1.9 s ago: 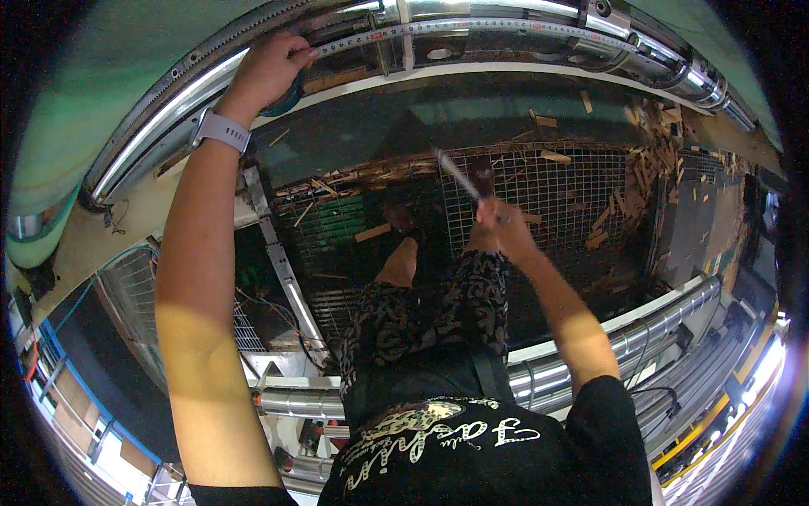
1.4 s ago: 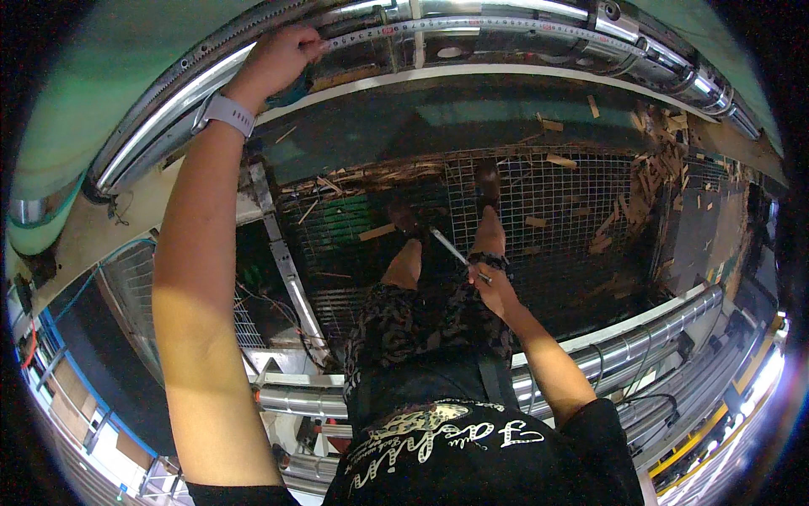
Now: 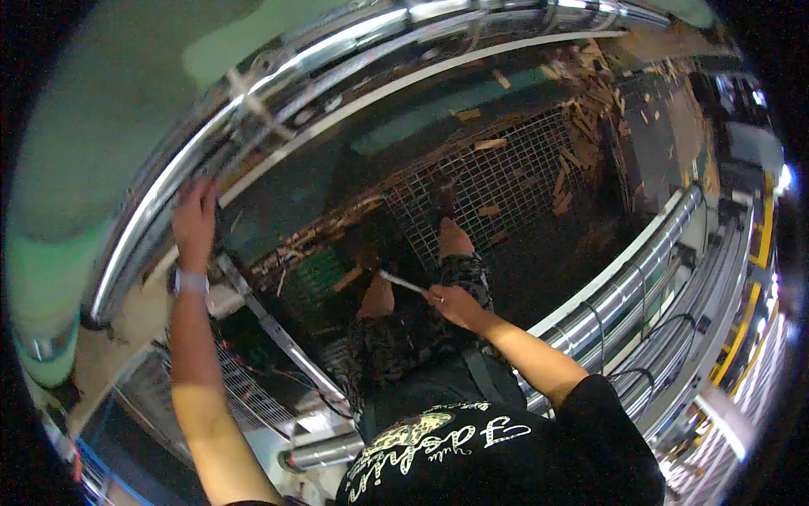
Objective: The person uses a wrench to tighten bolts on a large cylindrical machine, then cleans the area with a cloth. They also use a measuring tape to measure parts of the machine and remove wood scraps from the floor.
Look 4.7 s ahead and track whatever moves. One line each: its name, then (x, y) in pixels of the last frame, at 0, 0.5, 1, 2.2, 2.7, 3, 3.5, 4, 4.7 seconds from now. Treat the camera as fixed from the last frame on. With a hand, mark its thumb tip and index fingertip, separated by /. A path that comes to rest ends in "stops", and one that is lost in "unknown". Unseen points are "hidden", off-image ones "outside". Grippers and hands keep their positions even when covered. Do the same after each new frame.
tape measure with teal case: (212, 215) (406, 136) (410, 76) (407, 67) (404, 69) (404, 70) (411, 65) stops
large steel hex wrench: (410, 285) (439, 254) (547, 163) (583, 22) outside (559, 6) (597, 9) (580, 20) (576, 16)
small steel hex wrench: (436, 297) (461, 265) (570, 181) (593, 40) (570, 7) (570, 16) (620, 29) (586, 38) (585, 30)
left hand: (214, 186)/(208, 182) (412, 108)/(405, 105) (416, 47)/(401, 49) (412, 39)/(400, 34) (404, 43)/(395, 36) (404, 44)/(393, 40) (415, 38)/(404, 33) (415, 40)/(402, 36) (423, 38)/(410, 35)
right hand: (430, 299)/(430, 295) (460, 264)/(459, 261) (563, 180)/(558, 181) (583, 29)/(580, 36) outside (562, 0)/(552, 4) (609, 26)/(604, 24) (580, 21)/(572, 25) (574, 17)/(567, 22)

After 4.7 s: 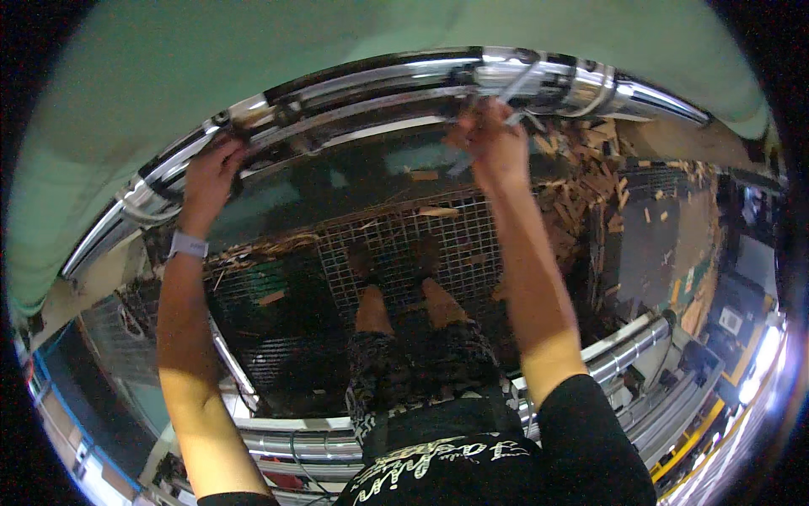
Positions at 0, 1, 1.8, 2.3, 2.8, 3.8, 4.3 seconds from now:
large steel hex wrench: (501, 97) (550, 125) (468, 61) (452, 45) (542, 125) (482, 90) (551, 112)
small steel hex wrench: (509, 121) (564, 153) (488, 79) (475, 56) (556, 147) (493, 104) hidden
right hand: (495, 99)/(481, 107) (541, 132)/(529, 134) (493, 46)/(459, 47) (468, 35)/(460, 35) (536, 129)/(525, 138) (495, 72)/(473, 78) (543, 118)/(536, 124)

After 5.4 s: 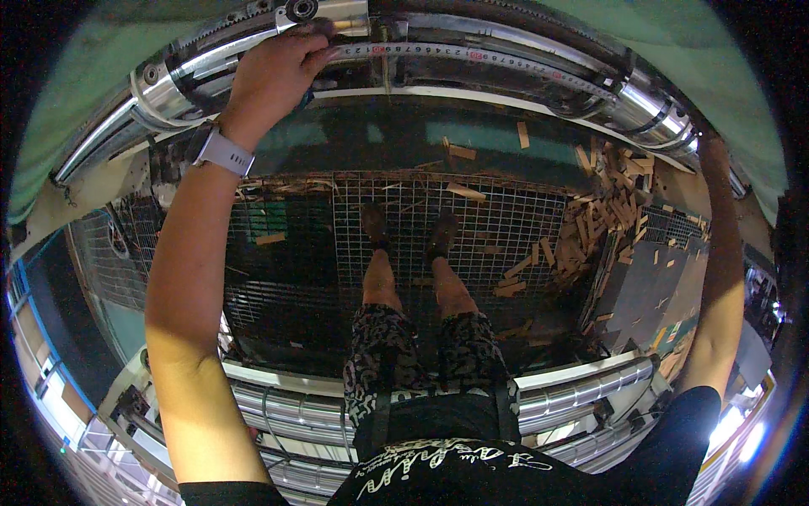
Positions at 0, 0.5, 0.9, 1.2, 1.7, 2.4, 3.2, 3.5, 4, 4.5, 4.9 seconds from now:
large steel hex wrench: (704, 139) (700, 137) (699, 137) (704, 141) (684, 161) (628, 121) (610, 59) (609, 71) (616, 84) (618, 97) (635, 129)
small steel hex wrench: hidden hidden hidden hidden hidden (615, 152) (596, 87) (595, 98) (600, 105) (597, 115) (622, 153)
right hand: (699, 127)/(698, 120) (700, 129)/(699, 117) (701, 125)/(698, 117) (694, 127)/(697, 126) (674, 179)/(673, 177) (635, 109)/(615, 111) (637, 63)/(610, 45) (638, 71)/(612, 54) (635, 79)/(618, 73) (630, 91)/(624, 100) (635, 115)/(627, 132)

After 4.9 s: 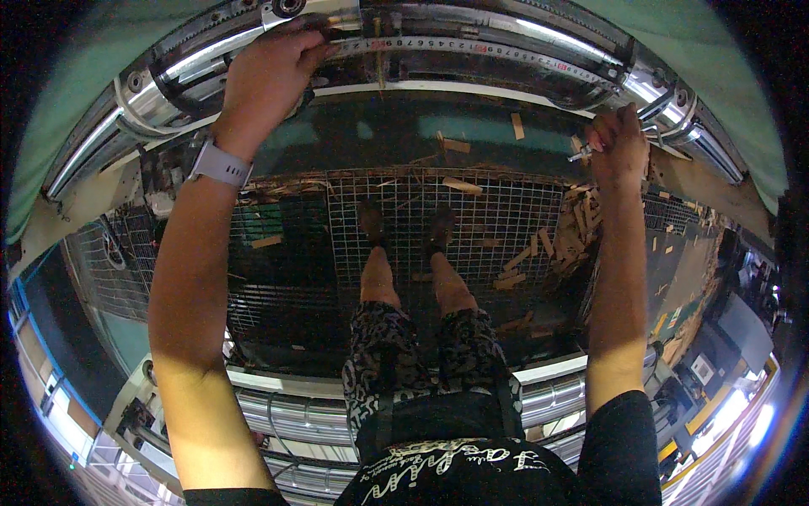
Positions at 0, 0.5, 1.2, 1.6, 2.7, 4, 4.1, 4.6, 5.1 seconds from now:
large steel hex wrench: (632, 118) (634, 120) (634, 121) (634, 121) (645, 122) (471, 250) stops
small steel hex wrench: (619, 143) (619, 144) (619, 146) (618, 146) (633, 146) (491, 271) stops
right hand: (631, 103)/(624, 121) (632, 103)/(626, 125) (631, 107)/(625, 125) (631, 107)/(626, 126) (653, 111)/(639, 122) (476, 269)/(472, 279) stops

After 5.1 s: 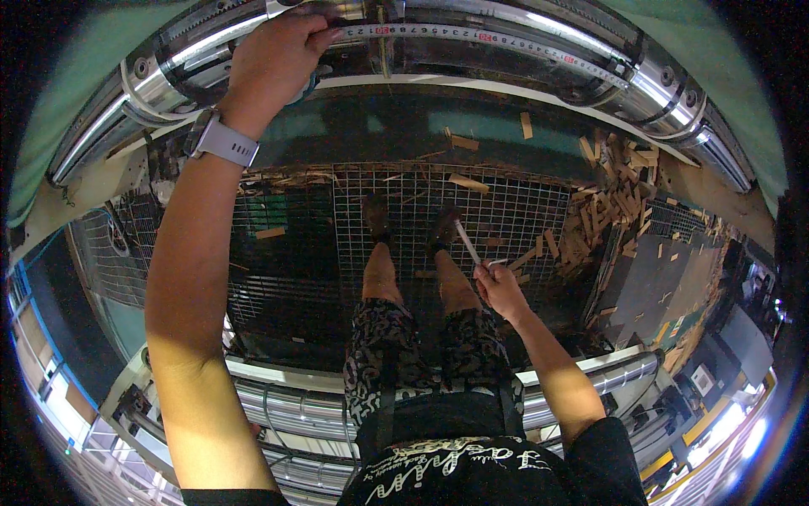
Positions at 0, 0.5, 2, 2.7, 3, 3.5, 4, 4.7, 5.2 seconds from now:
tape measure with teal case: (307, 86) (287, 104) (491, 79) (464, 78) (469, 75) (476, 79) (490, 64) (483, 76) (513, 231)
large steel hex wrench: (471, 250) (467, 255) (675, 140) (660, 111) (669, 142) (685, 128) (691, 127) (671, 189) (537, 224)
small steel hex wrench: (492, 268) (485, 269) (667, 165) (651, 126) (675, 163) (698, 158) (687, 178) (663, 213) (534, 281)
left hand: (340, 35)/(317, 30) (310, 57)/(304, 49) (534, 61)/(522, 48) (501, 51)/(492, 43) (500, 50)/(493, 41) (504, 50)/(494, 39) (518, 43)/(507, 33) (511, 54)/(492, 45) (543, 219)/(523, 207)
right hand: (479, 268)/(479, 279) (475, 276)/(474, 277) (676, 142)/(662, 133) (667, 112)/(657, 102) (666, 147)/(658, 147) (688, 152)/(688, 144) (695, 151)/(695, 139) (661, 193)/(652, 194) (533, 257)/(524, 261)

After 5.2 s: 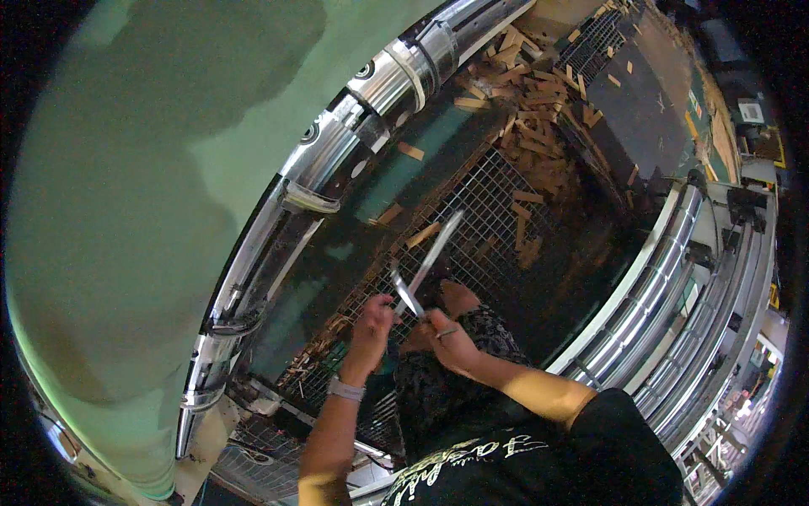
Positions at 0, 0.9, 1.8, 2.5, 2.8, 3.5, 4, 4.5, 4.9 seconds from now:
tape measure with teal case: (382, 335) (356, 359) (310, 369) (367, 347) (392, 329) (410, 328) (346, 320) (318, 260) (318, 256)
large steel hex wrench: (410, 297) (343, 360) (299, 364) (349, 338) (400, 332) (422, 294) (579, 104) (542, 162) (512, 93)
small steel hex wrench: (444, 334) (418, 118) (419, 33) (473, 4) (429, 236) (443, 308) (583, 126) (554, 202) (538, 109)
long chrome shaft with collars: (284, 221) (284, 221) (294, 205) (339, 136) (353, 134) stops
left hand: (390, 310)/(386, 302) (364, 354)/(377, 368) (310, 358)/(318, 371) (369, 328)/(384, 338) (397, 328)/(388, 320) (424, 339)/(400, 317) (339, 285)/(338, 286) (309, 232)/(308, 232) (309, 224)/(304, 224)
right hand: (423, 324)/(425, 327) (414, 93)/(421, 88) (405, 16)/(426, 1) outside (430, 244)/(420, 232) (435, 316)/(434, 312) (566, 115)/(565, 115) (545, 177)/(543, 186) (532, 114)/(528, 116)

